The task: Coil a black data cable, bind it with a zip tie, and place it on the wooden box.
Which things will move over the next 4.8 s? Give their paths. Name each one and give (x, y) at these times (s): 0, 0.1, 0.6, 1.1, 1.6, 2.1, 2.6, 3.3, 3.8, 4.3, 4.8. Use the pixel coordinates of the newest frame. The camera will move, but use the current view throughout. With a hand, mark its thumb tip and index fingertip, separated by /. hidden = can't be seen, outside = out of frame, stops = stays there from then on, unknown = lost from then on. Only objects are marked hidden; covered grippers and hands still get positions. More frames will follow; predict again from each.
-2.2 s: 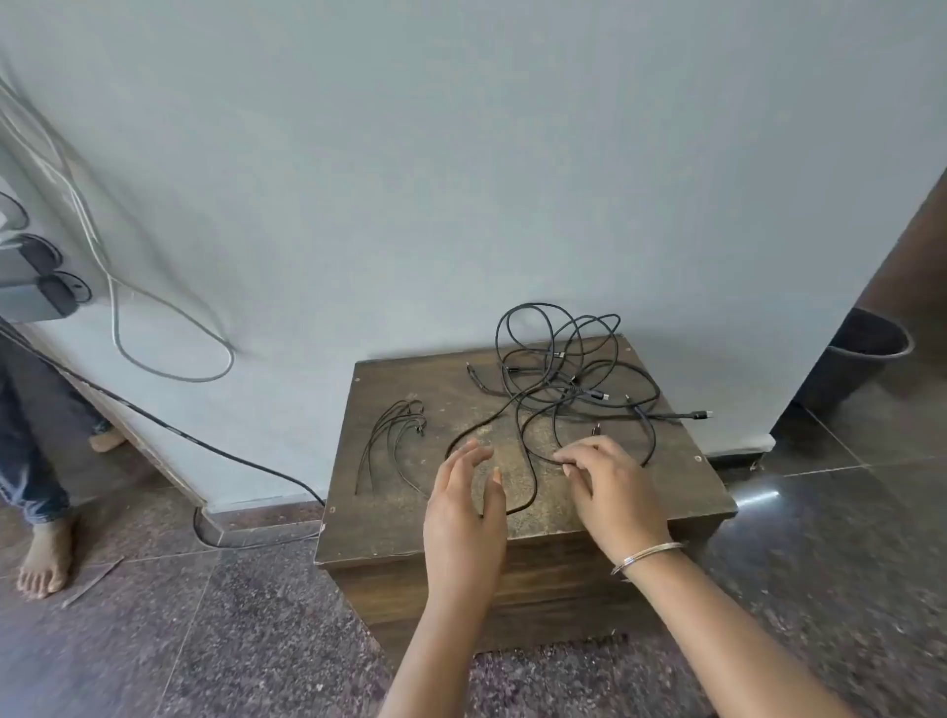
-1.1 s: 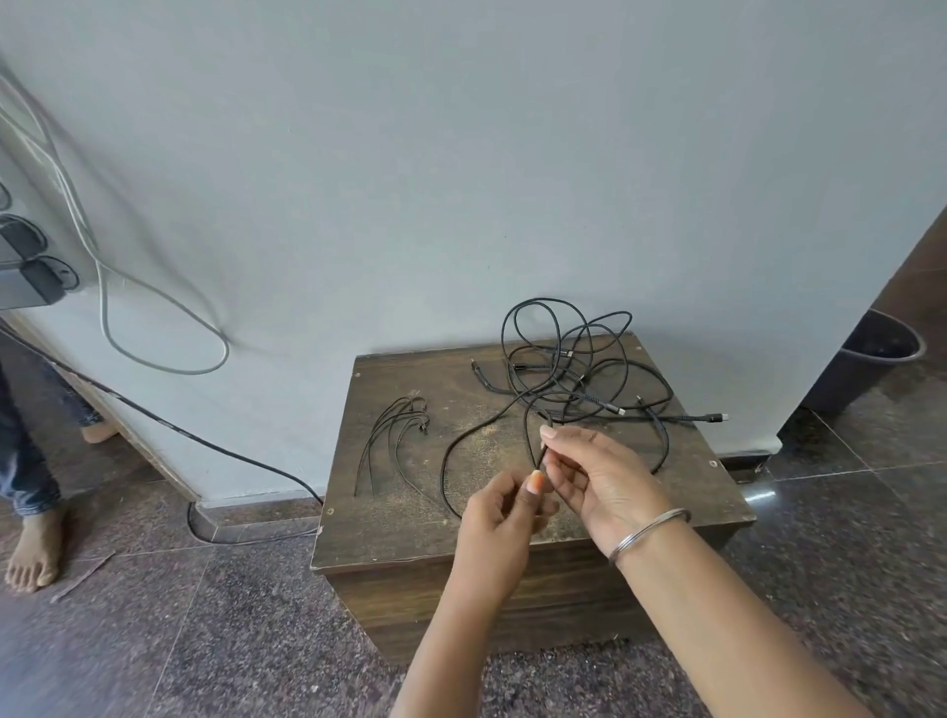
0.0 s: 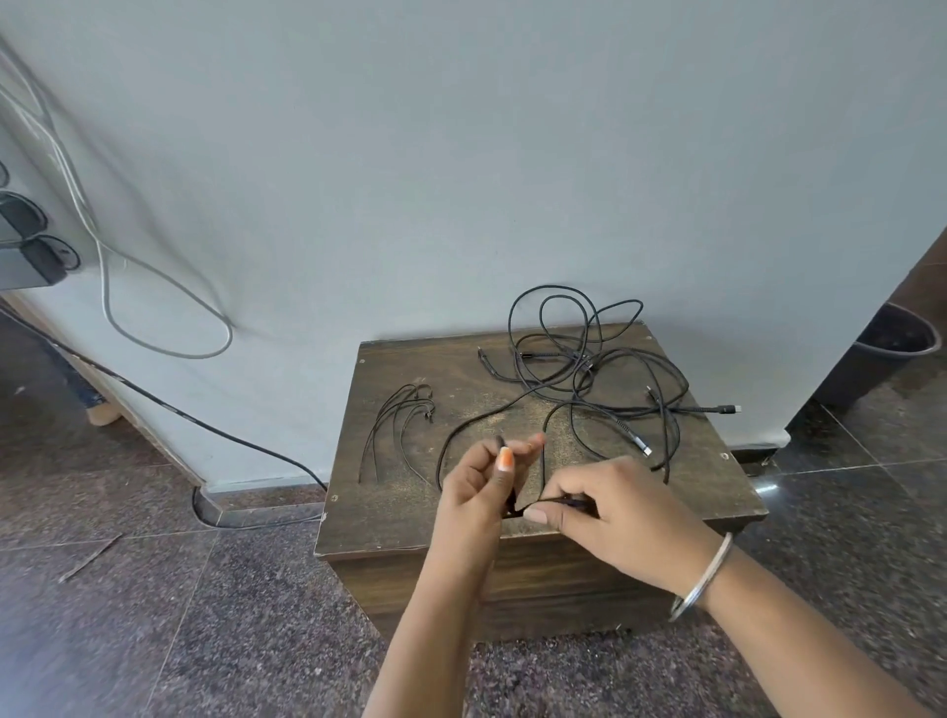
black data cable: (580, 426) (580, 425) (536, 462) (512, 501) (530, 482) (484, 493) (550, 502) (485, 475) (474, 479) (514, 485) (546, 501)
left hand: (512, 448)/(529, 449) (542, 459)/(560, 464) (483, 439)/(509, 468) (457, 432)/(496, 451) (509, 446)/(543, 487) (438, 438)/(475, 450) (545, 466)/(575, 512) (447, 436)/(482, 451) (436, 435)/(471, 447) (502, 444)/(543, 463) (528, 463)/(565, 500)
right hand: (523, 504)/(540, 513) (525, 500)/(541, 503) (543, 456)/(521, 436) (504, 518)/(527, 529) (544, 441)/(543, 450) (511, 513)/(536, 540) (554, 436)/(561, 460) (536, 472)/(509, 459) (538, 474)/(526, 478) (518, 489)/(531, 514) (557, 424)/(558, 441)

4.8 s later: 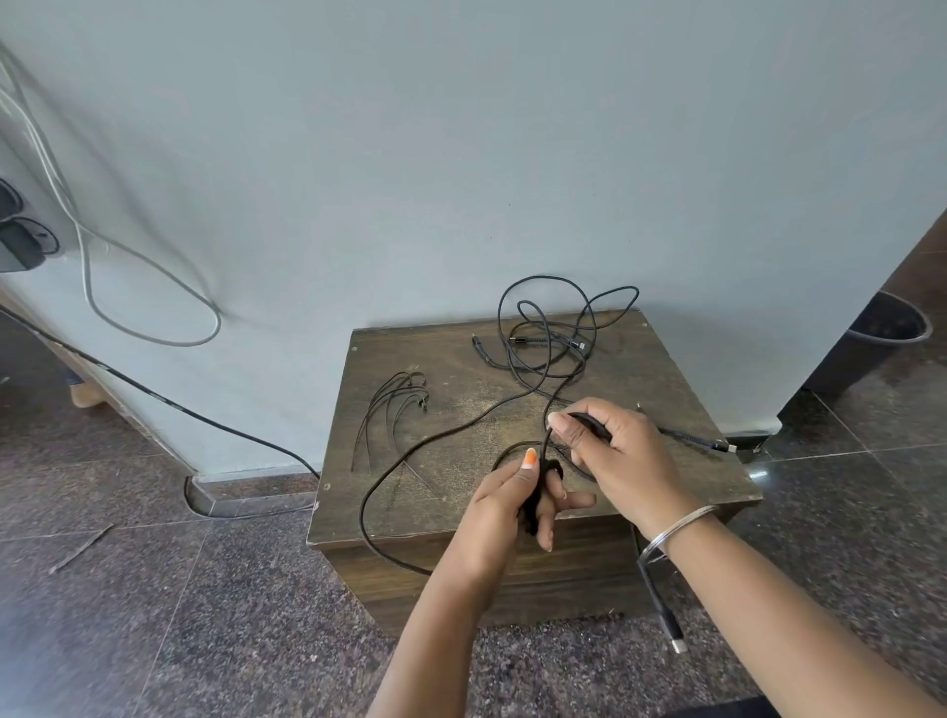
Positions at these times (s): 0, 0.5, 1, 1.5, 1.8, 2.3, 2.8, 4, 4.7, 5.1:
black data cable: (540, 489) (482, 468) (488, 475) (530, 517) (532, 504) (493, 486) (520, 482) (458, 466) (459, 465) (464, 457)
black zip tie: (394, 428) (394, 428) (394, 428) (394, 428) (394, 428) (394, 428) (394, 428) (400, 410) (439, 369) (501, 418)
left hand: (523, 450)/(559, 487) (453, 428)/(485, 434) (473, 426)/(506, 441) (522, 444)/(577, 505) (507, 437)/(553, 497) (467, 431)/(499, 473) (498, 434)/(534, 473) (415, 433)/(445, 465) (421, 429)/(446, 464) (422, 426)/(463, 440)
right hand: (552, 411)/(553, 428) (515, 472)/(515, 501) (497, 492)/(518, 505) (521, 480)/(537, 469) (527, 447)/(528, 454) (509, 455)/(490, 476) (534, 456)/(521, 457) (426, 400)/(414, 406) (480, 367)/(471, 373) (560, 457)/(546, 452)

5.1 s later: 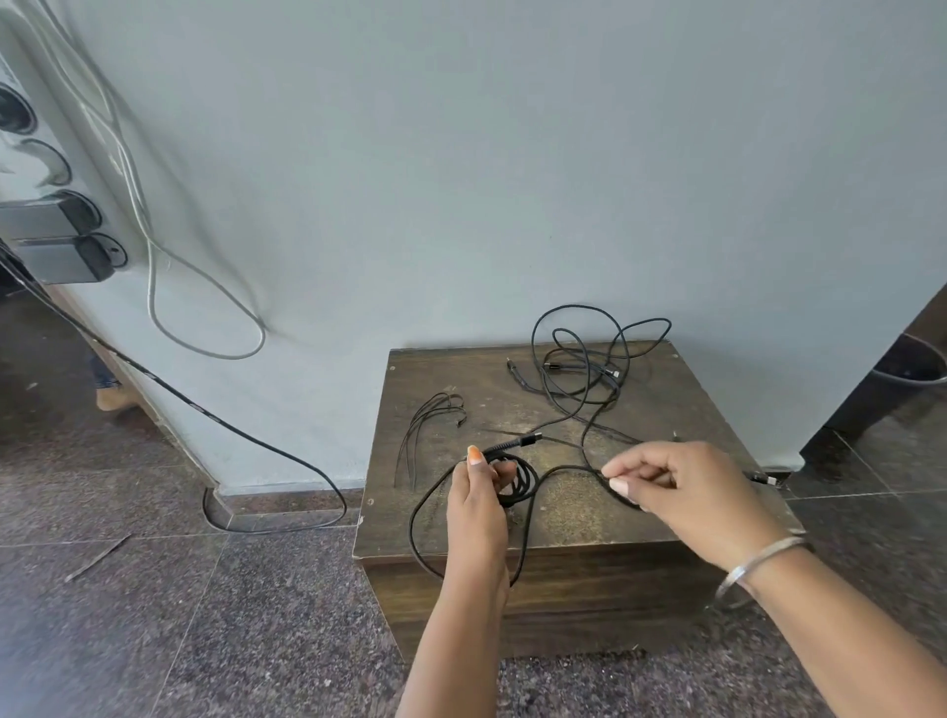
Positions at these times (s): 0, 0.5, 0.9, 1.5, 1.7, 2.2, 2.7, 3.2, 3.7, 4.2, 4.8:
black data cable: (511, 477) (483, 461) (499, 462) (508, 466) (524, 470) (548, 480) (579, 496) (580, 497) (579, 499) (582, 502) (588, 510)
black zip tie: (555, 440) (555, 466) (550, 476) (550, 491) (560, 496) (600, 499) (571, 453) (571, 453) (571, 454) (572, 467) (586, 453)
left hand: (471, 445)/(509, 460) (451, 438)/(480, 453) (486, 439)/(501, 466) (490, 440)/(499, 448) (511, 446)/(519, 452) (554, 456)/(550, 463) (582, 483)/(578, 493) (583, 483)/(580, 493) (580, 484)/(577, 498) (580, 488)/(584, 482) (564, 463)/(575, 497)
right hand: (611, 480)/(599, 474) (607, 518)/(598, 513) (586, 525)/(578, 518) (594, 528)/(579, 514) (596, 526)/(577, 511) (603, 450)/(596, 437) (573, 440)/(583, 426) (577, 436)/(587, 423) (576, 441)/(586, 430) (566, 462)/(553, 449) (591, 429)/(586, 431)

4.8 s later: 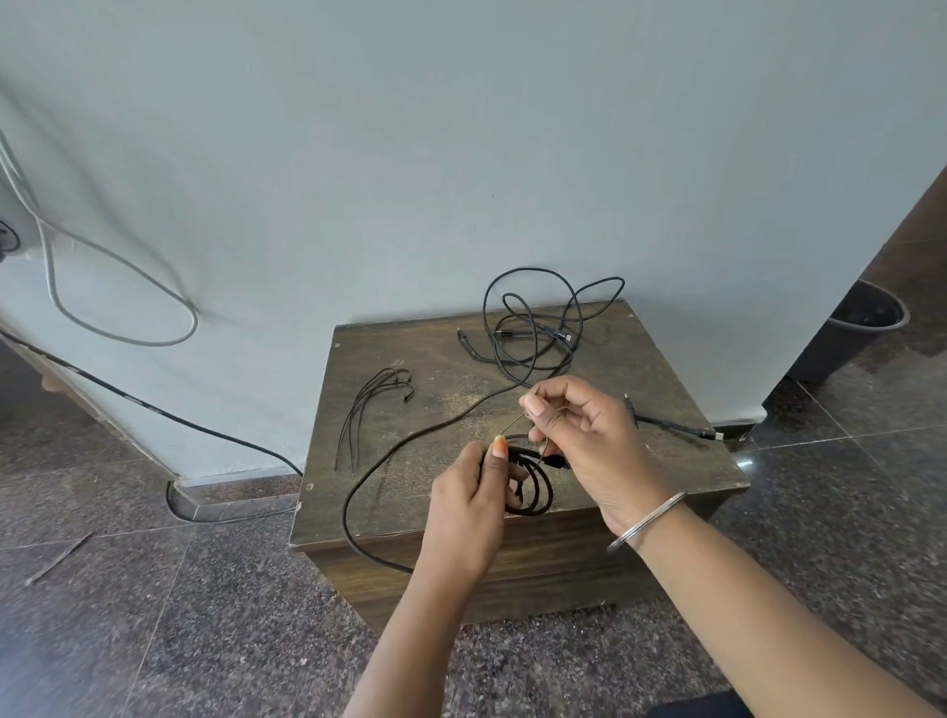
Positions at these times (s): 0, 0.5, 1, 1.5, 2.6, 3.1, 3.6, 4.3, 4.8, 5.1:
black data cable: (527, 481) (534, 529) (549, 575) (534, 552) (526, 523) (524, 530) (527, 519) (496, 491) (478, 448) (435, 335)
black zip tie: (518, 423) (538, 444) (592, 459) (570, 445) (527, 425) (521, 431) (519, 428) (479, 431) (471, 384) (434, 248)
left hand: (501, 435)/(515, 468) (526, 457)/(510, 505) (568, 496)/(545, 548) (554, 480)/(531, 530) (534, 464)/(526, 480) (536, 481)/(523, 494) (534, 478)/(531, 470) (489, 446)/(489, 448) (400, 409)/(411, 394) (390, 405)/(387, 392)
right hand: (526, 398)/(522, 400) (534, 402)/(538, 406) (614, 398)/(617, 391) (590, 363)/(587, 362) (517, 438)/(524, 446) (513, 454)/(520, 460) (524, 437)/(519, 439) (499, 457)/(497, 427) (487, 408)/(487, 381) (448, 300)/(454, 284)

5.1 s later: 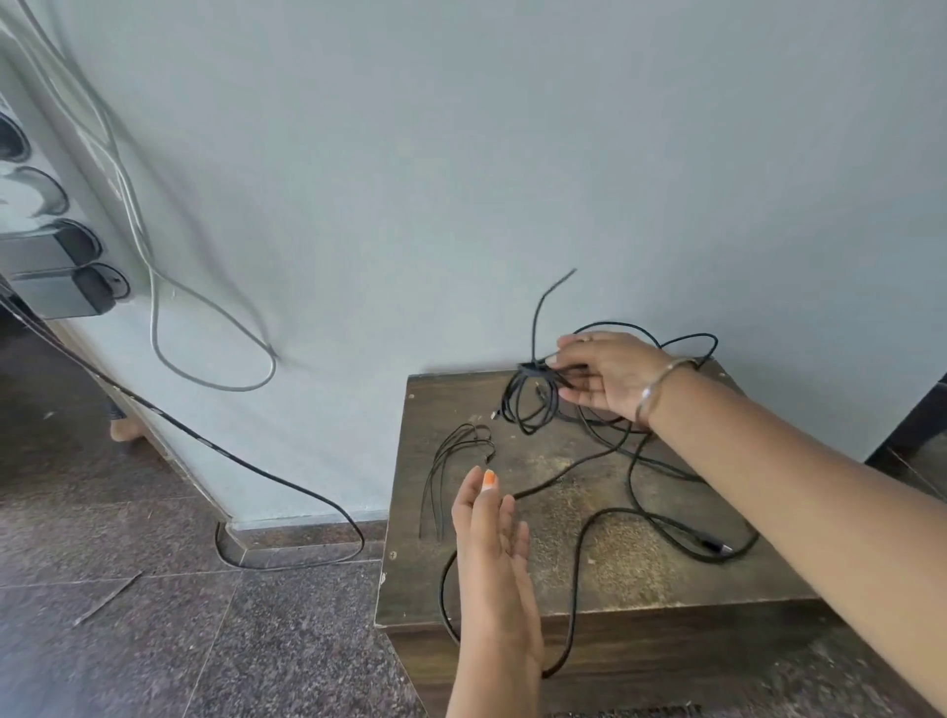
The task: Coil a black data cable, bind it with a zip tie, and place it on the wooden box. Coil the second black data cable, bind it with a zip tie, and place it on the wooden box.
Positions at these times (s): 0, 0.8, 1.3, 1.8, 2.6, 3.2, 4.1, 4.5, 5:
black data cable: (531, 397) (452, 378) stops
black zip tie: (539, 308) (465, 309) (466, 317) stops
black data cable: (545, 484) (545, 484) (545, 484) (545, 484) (545, 484) (587, 504) (659, 529) (661, 542) (615, 587)
left hand: (496, 477)/(485, 459) (496, 479)/(494, 454) (509, 479)/(505, 451) (526, 480)/(529, 456) (612, 514)/(627, 513) (636, 548)/(654, 542) (657, 548)/(677, 550) (642, 529)/(658, 541) (606, 514)/(634, 506)
right hand: (546, 360)/(552, 344) (473, 336)/(477, 355) (483, 335)/(489, 367) (519, 376)/(518, 384) (732, 525)/(723, 520) (698, 517)/(696, 508) (680, 526)/(643, 484) (650, 532)/(622, 513) (629, 576)/(636, 626)

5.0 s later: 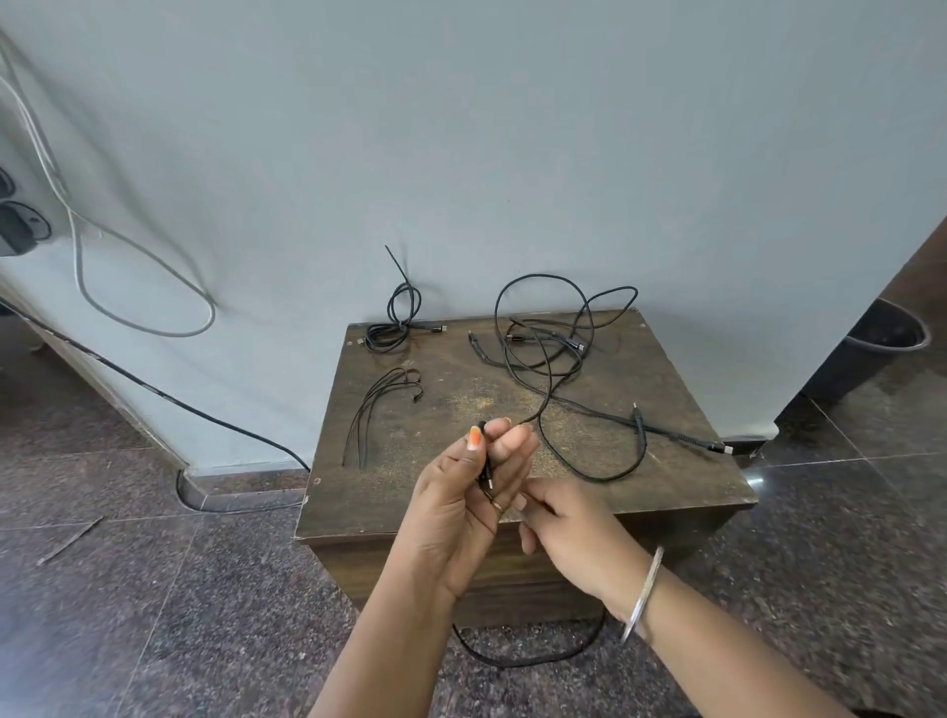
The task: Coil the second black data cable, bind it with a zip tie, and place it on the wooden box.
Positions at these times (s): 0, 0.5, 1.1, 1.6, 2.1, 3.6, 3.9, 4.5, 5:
black data cable: (500, 496) (533, 491) (526, 491) (517, 481) (483, 481) (524, 459) (527, 483) (490, 472) (475, 467)
left hand: (488, 431)/(514, 426) (533, 473)/(550, 481) (510, 446)/(548, 472) (482, 432)/(513, 450) (442, 420)/(463, 433) (527, 450)/(519, 482) (531, 463)/(538, 499) (470, 428)/(499, 448) (464, 427)/(499, 441)
right hand: (514, 487)/(515, 527) (567, 463)/(575, 499) (551, 460)/(539, 469) (577, 451)/(550, 437) (534, 519)/(497, 508) (615, 424)/(585, 412) (602, 428)/(583, 421) (526, 487)/(514, 501) (506, 488)/(500, 529)

